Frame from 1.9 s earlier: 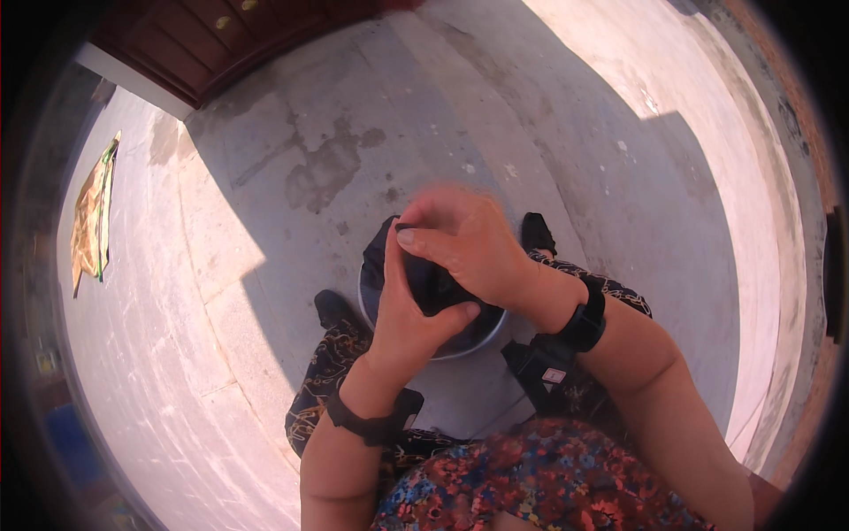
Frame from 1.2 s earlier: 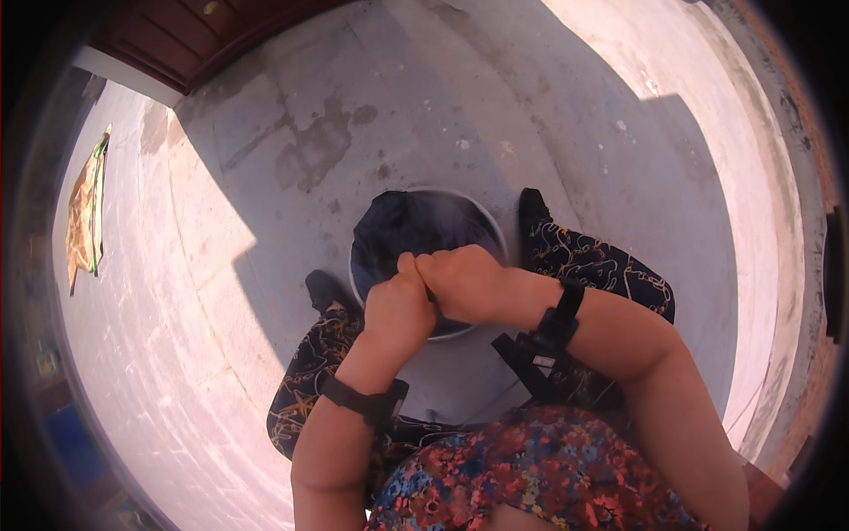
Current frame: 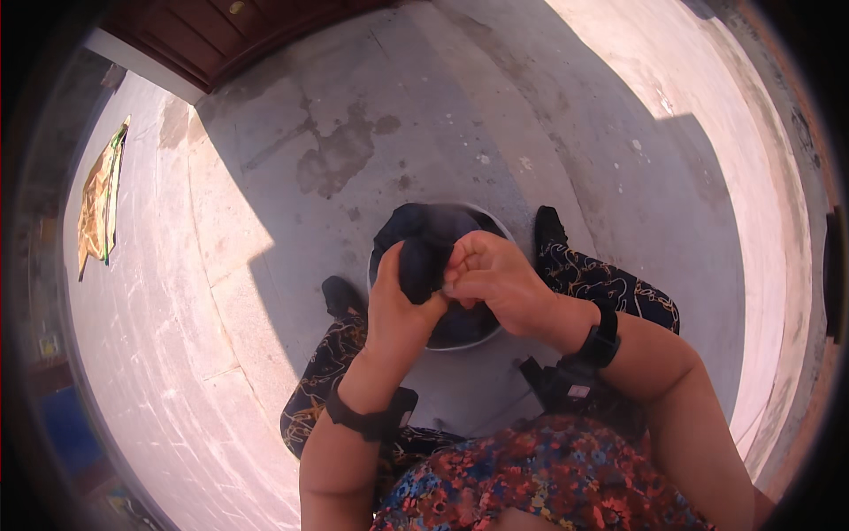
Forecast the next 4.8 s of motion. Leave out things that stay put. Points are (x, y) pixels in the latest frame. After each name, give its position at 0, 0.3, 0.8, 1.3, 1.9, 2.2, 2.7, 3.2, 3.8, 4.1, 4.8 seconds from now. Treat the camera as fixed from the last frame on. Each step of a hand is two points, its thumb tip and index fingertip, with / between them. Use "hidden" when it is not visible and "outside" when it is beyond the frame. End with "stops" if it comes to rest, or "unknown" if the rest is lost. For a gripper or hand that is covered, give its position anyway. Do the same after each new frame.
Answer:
dark navy striped garment: (424, 265) (428, 264) (426, 272) (427, 271) (420, 255) (426, 261) (432, 274) (433, 275) (427, 275) (430, 275) (437, 278)
left hand: (436, 288)/(407, 244) (429, 300)/(417, 230) (380, 262)/(386, 240) (356, 261)/(370, 253) (401, 259)/(414, 261) (410, 287)/(419, 287) (415, 297)/(425, 260) (405, 296)/(415, 264) (365, 280)/(367, 250) (354, 277)/(352, 243) (344, 301)/(338, 263)
right hand: (451, 287)/(454, 266) (452, 267)/(445, 242) (464, 239)/(457, 257) (470, 233)/(453, 248) (438, 313)/(441, 296) (443, 273)/(465, 265) (469, 267)/(464, 274) (467, 272)/(448, 263) (460, 286)/(443, 268) (469, 270)/(464, 242) (459, 281)/(464, 251)

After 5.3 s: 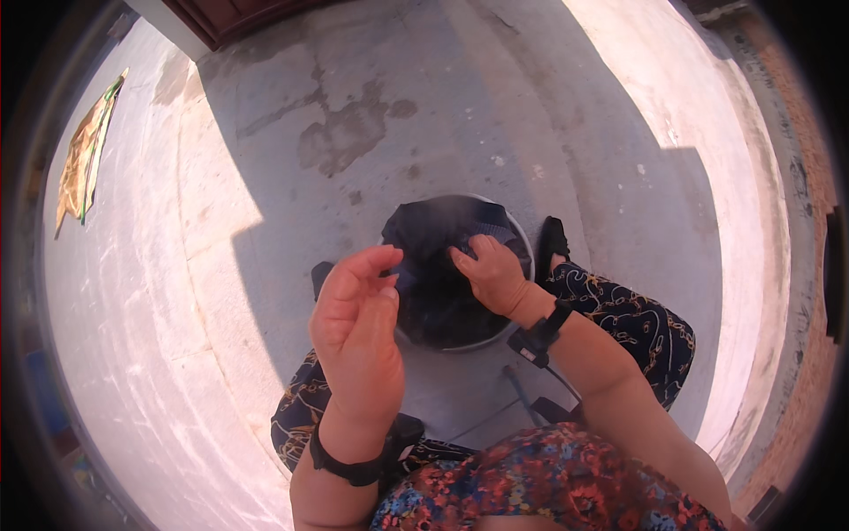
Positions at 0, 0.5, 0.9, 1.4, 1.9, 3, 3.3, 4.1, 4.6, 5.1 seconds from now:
dark navy striped garment: (438, 265) (454, 270) (459, 276) (467, 281) (465, 266) (471, 273) (471, 271) (494, 283) (501, 302) (506, 308)
left hand: (381, 288)/(389, 249) (382, 296)/(391, 261) (391, 292)/(401, 254) (427, 310)/(432, 286) (462, 344)/(471, 328) (488, 364)/(494, 354) (484, 356)/(494, 344) (409, 282)/(420, 272) (473, 312)/(471, 292) (481, 338)/(485, 336)
right hand: (472, 268)/(452, 250) (452, 321)/(443, 309) (497, 301)/(492, 284) (528, 318)/(520, 315) (534, 328)/(532, 320) (537, 312)/(518, 304) (526, 322)/(521, 307) (603, 316)/(616, 301) (559, 367)/(552, 360) (548, 304)/(510, 272)

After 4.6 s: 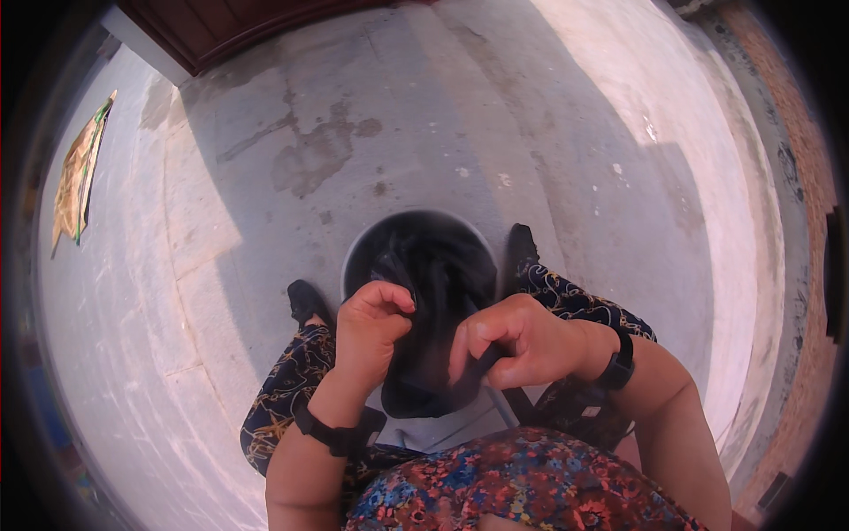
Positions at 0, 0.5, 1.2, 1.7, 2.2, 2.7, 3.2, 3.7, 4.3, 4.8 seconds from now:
dark navy striped garment: (432, 312) (438, 318) (419, 290) (420, 289) (416, 285) (423, 287) (411, 277) (417, 282) (410, 281) (392, 315)
left hand: (414, 322)/(408, 303) (418, 346)/(417, 344) (418, 345)/(422, 326) (428, 337)/(427, 333) (422, 329)/(425, 325) (423, 326)/(410, 288) (406, 320)/(390, 280) (397, 311)/(393, 285) (410, 306)/(413, 290) (324, 275)/(329, 246)
right hand: (490, 374)/(480, 368) (484, 312)/(435, 283) (478, 304)/(444, 287) (486, 302)/(459, 291) (478, 309)/(441, 275) (471, 287)/(448, 271) (455, 267)/(442, 254) (453, 280)/(441, 255) (418, 341)/(427, 290) (460, 321)/(447, 290)

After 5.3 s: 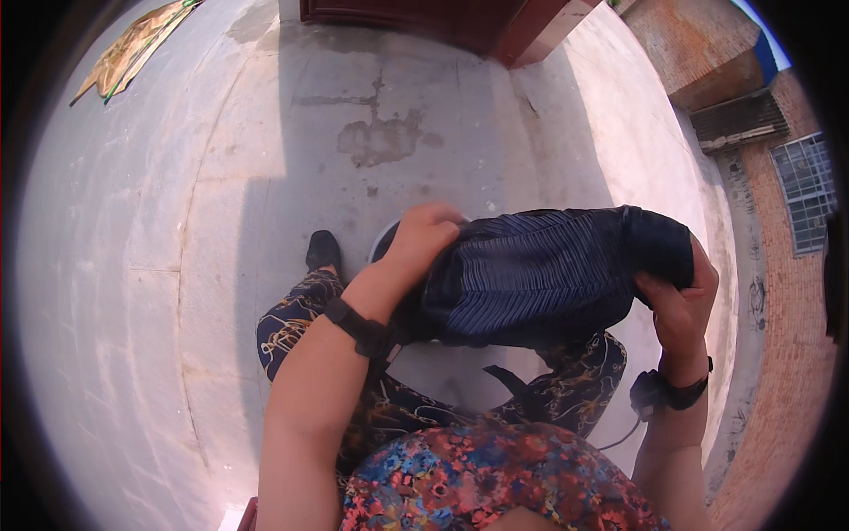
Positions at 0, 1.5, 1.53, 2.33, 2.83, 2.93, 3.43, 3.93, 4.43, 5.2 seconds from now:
dark navy striped garment: (531, 276) (481, 234) (477, 237) (458, 232) (496, 242) (484, 239) (435, 259) (468, 246) (468, 239) (436, 254)
left hand: (449, 228)/(460, 218) (515, 299)/(520, 291) (516, 291)/(521, 285) (498, 248)/(474, 232) (518, 249)/(525, 243) (520, 254)/(523, 241) (503, 270)/(467, 246) (494, 217)/(494, 221) (520, 255)/(507, 250) (497, 265)/(491, 254)
right hand: (638, 271)/(650, 226) (554, 264)/(461, 203) (528, 254)/(462, 197) (518, 200)/(496, 214) (549, 189)/(513, 148) (511, 191)/(503, 173) (490, 218)/(499, 214) (526, 171)/(500, 154) (492, 181)/(488, 183) (464, 216)/(472, 204)

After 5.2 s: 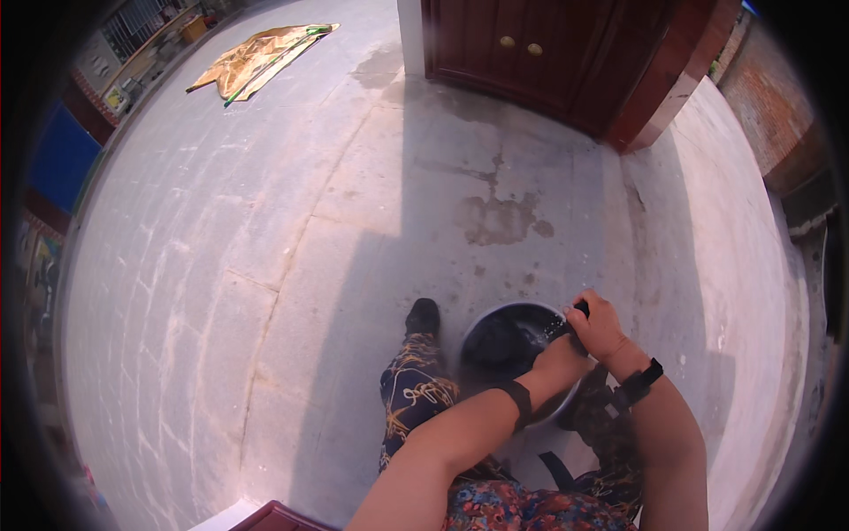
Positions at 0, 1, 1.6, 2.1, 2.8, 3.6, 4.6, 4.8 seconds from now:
dark navy striped garment: (537, 345) (585, 338) (595, 325) (551, 348) (525, 351) (527, 366) (535, 368) (549, 365)
left hand: (587, 364)/(584, 353) (604, 365)/(608, 358) (540, 316)/(537, 343) (555, 363)/(558, 352) (545, 369)/(547, 359) (541, 386)/(543, 370) (546, 377)/(545, 370) (554, 381)/(556, 380)
right hand: (569, 316)/(577, 305) (536, 406)/(533, 385) (574, 339)/(580, 325) (533, 392)/(549, 355) (575, 375)/(534, 405) (551, 365)/(553, 363) (547, 407)/(551, 383) (608, 353)/(602, 354)

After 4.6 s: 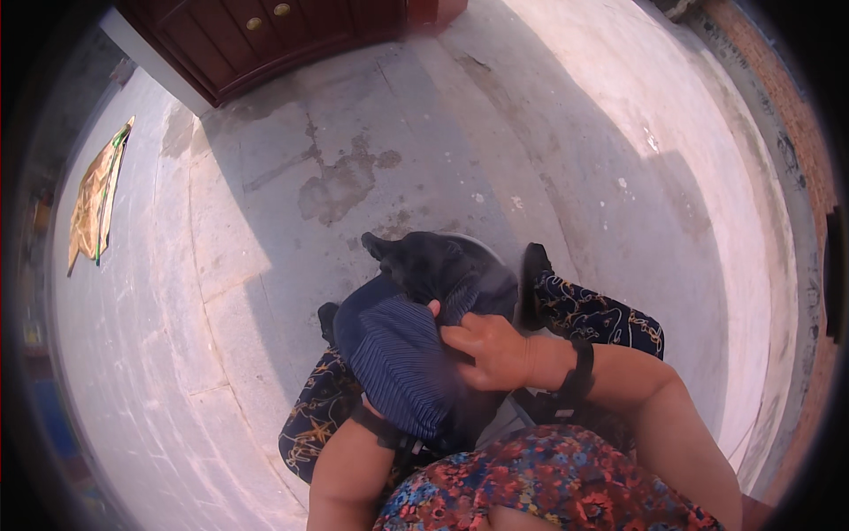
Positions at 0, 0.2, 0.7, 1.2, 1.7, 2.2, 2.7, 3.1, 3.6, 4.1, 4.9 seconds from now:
dark navy striped garment: (422, 335) (425, 330) (434, 320) (440, 327) (438, 333) (429, 317) (427, 317) (443, 328) (450, 340) (448, 331) (454, 348)
left hand: (439, 336)/(441, 324) (443, 342)/(452, 333) (435, 335)/(443, 330) (459, 306)/(469, 306) (458, 305)/(458, 309) (456, 310)/(458, 307) (439, 304)/(441, 295) (453, 301)/(452, 287) (472, 320)/(474, 300) (458, 292)/(458, 265) (461, 316)/(471, 293)
right hand: (462, 365)/(447, 341) (487, 275)/(483, 278) (459, 288)/(441, 266) (448, 288)/(442, 266) (446, 299)/(459, 296) (471, 250)/(461, 258) (477, 219)/(442, 231) (448, 273)/(443, 245) (460, 275)/(467, 266) (477, 232)/(455, 230) (450, 288)/(431, 272)

